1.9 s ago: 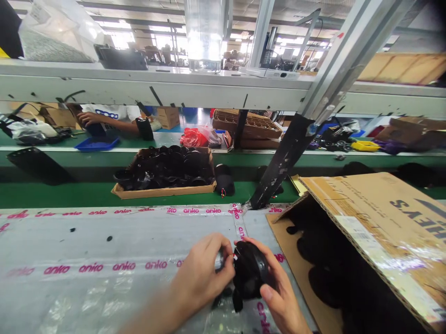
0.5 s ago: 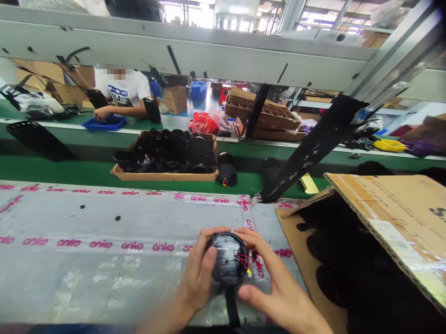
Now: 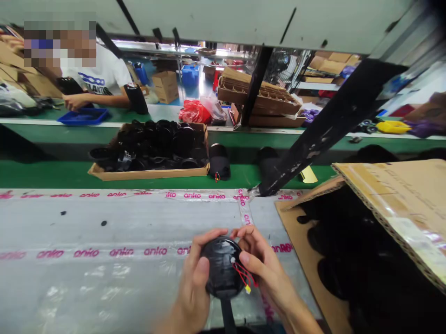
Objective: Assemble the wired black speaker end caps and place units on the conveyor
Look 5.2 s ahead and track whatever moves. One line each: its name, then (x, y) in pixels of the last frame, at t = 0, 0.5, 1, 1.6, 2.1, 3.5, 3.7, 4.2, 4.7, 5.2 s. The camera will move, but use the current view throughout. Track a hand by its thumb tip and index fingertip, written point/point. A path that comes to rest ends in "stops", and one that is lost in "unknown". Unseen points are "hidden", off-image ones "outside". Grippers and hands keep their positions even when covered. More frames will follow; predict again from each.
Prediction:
black cylindrical speaker body: hidden hidden hidden hidden (210, 325) (238, 129) stops
black end cap with strap: (224, 266) (239, 283) hidden hidden (216, 318) (241, 100) stops
black cylindrical speaker body: (220, 161) (220, 161) (220, 161) (220, 161) (220, 161) (218, 291) (240, 299) (237, 276) (243, 286) (254, 294)
black end cap with strap: hidden hidden hidden hidden hidden hidden (322, 235) (296, 245) (257, 254) (261, 254)
left hand: (203, 255)/(219, 236) (213, 302)/(217, 232) (201, 252)/(219, 235) (208, 248)/(227, 236) (208, 184)/(207, 170) (204, 267)/(200, 231) (229, 293)/(213, 237) (237, 291)/(224, 226) (228, 257)/(220, 257) (243, 250)/(240, 251)
right hand: (239, 250)/(235, 238) (242, 251)/(233, 242) (244, 263)/(235, 246) (240, 291)/(239, 241) (220, 273)/(225, 230) (284, 233)/(278, 221) (315, 238)/(326, 219) (303, 252)/(292, 240) (255, 261)/(256, 229) (282, 253)/(254, 234)

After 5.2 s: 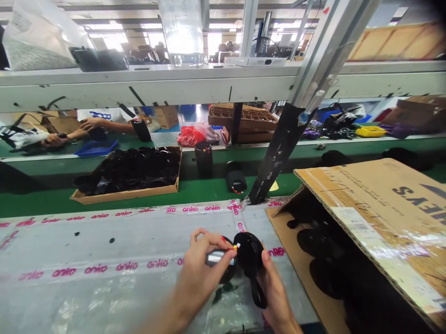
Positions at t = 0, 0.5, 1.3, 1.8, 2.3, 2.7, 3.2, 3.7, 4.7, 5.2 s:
black cylindrical speaker body: (221, 262) (222, 265) (221, 268) (218, 270) (218, 270) (221, 270) (217, 268) (218, 267) (221, 269) (212, 268)
black end cap with strap: (249, 254) (251, 252) (246, 256) (245, 256) (246, 257) (246, 260) (249, 259) (250, 262) (249, 261) (229, 277)
left hand: (230, 249)/(226, 248) (230, 250)/(228, 252) (231, 252)/(231, 251) (227, 259)/(230, 248) (221, 260)/(230, 262) (225, 260)/(233, 262) (226, 255)/(229, 252) (224, 256)/(231, 252) (230, 260)/(237, 261) (222, 268)/(227, 261)
right hand: (264, 249)/(243, 237) (266, 258)/(251, 229) (258, 270)/(249, 231) (258, 261)/(245, 230) (266, 255)/(248, 234) (258, 274)/(249, 237) (265, 267)/(254, 237) (264, 276)/(255, 242) (266, 274)/(254, 236) (206, 310)/(234, 246)

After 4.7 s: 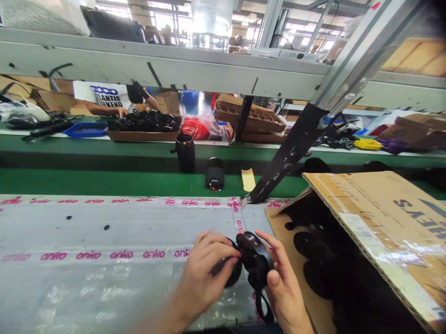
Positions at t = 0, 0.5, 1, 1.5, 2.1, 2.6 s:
black cylindrical speaker body: (228, 264) (215, 263) (216, 263) (221, 268) (219, 269) (220, 265)
black end cap with strap: (254, 259) (234, 273) (233, 265) (226, 264) (222, 261) (223, 257)
left hand: (235, 256)/(242, 258) (223, 263)/(230, 257) (222, 264)/(230, 255) (199, 252)/(219, 237) (200, 260)/(209, 248) (213, 279)/(215, 239)
right hand: (271, 273)/(258, 235) (211, 304)/(239, 243) (229, 288)/(237, 238) (208, 298)/(229, 241) (239, 267)/(235, 252) (235, 269)/(236, 242)

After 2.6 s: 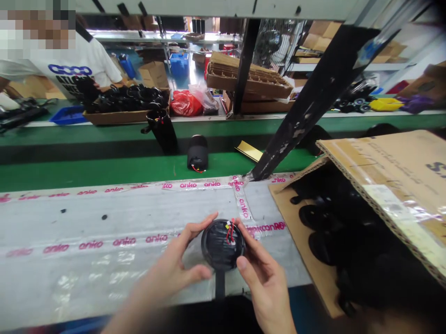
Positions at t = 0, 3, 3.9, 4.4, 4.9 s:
black cylindrical speaker body: (222, 250) (197, 133) stops
black end cap with strap: (223, 244) (195, 114) stops
black cylindrical speaker body: (198, 153) (198, 153) (199, 232) (216, 244) (219, 242)
left hand: (214, 264)/(215, 223) (192, 156)/(176, 139) (207, 248)/(178, 206) (214, 255)/(219, 212) (224, 223)/(230, 215)
right hand: (238, 253)/(238, 224) (268, 232)/(261, 231) (258, 246)/(253, 247) (254, 242)/(253, 212) (251, 221)/(242, 216)

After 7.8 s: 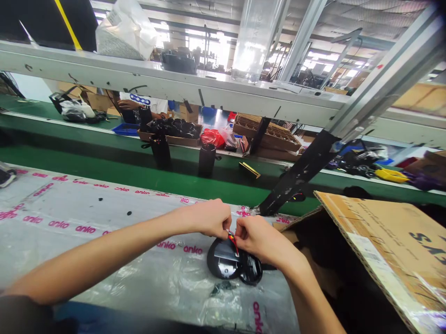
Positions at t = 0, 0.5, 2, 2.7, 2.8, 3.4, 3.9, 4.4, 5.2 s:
black cylindrical speaker body: (224, 259) (224, 259) (215, 272) (199, 269) (201, 267) (215, 266) (226, 257) (231, 253) (234, 252)
black end cap with strap: (250, 268) (250, 268) (250, 268) (250, 268) (250, 268) (250, 268) (250, 268) (250, 268) (263, 250)
left hand: (224, 237)/(223, 241) (223, 240)/(221, 242) (204, 245)/(200, 253) (191, 245)/(197, 257) (193, 244)/(194, 256) (206, 243)/(207, 250) (229, 289)/(226, 233) (231, 267)/(228, 232) (238, 242)/(237, 242)
right hand: (240, 239)/(238, 245) (237, 239)/(235, 247) (226, 255)/(225, 264) (206, 259)/(196, 248) (209, 257)/(200, 248) (224, 253)/(217, 248) (250, 261)/(243, 238) (235, 263)/(239, 237) (258, 260)/(255, 246)

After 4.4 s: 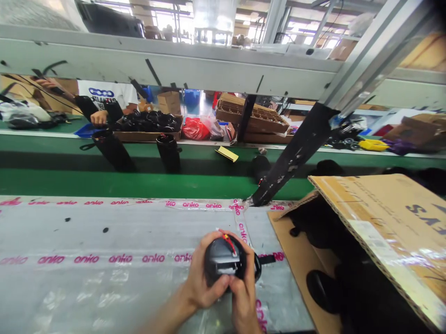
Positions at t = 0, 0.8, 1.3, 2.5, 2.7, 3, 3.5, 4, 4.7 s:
black cylindrical speaker body: (224, 262) (226, 262) (228, 270) (228, 268) (227, 270) (227, 271) (228, 270) (225, 273) (222, 270)
black end cap with strap: (255, 267) (260, 248) (256, 247) (257, 252) (257, 253) (261, 257) (259, 262) (249, 268) (224, 266)
left hand: (226, 280)/(219, 238) (230, 248)/(229, 249) (232, 252)/(234, 251) (235, 248)/(235, 247) (238, 251)/(241, 252) (238, 253)/(238, 257) (237, 251)/(238, 254) (230, 256)/(235, 258) (210, 253)/(224, 237)
right hand: (230, 272)/(232, 239) (255, 260)/(251, 244) (273, 238)/(248, 222) (264, 261)/(252, 228) (268, 267)/(252, 230) (271, 272)/(252, 234) (259, 276)/(249, 230) (253, 293)/(247, 232) (242, 265)/(238, 239)

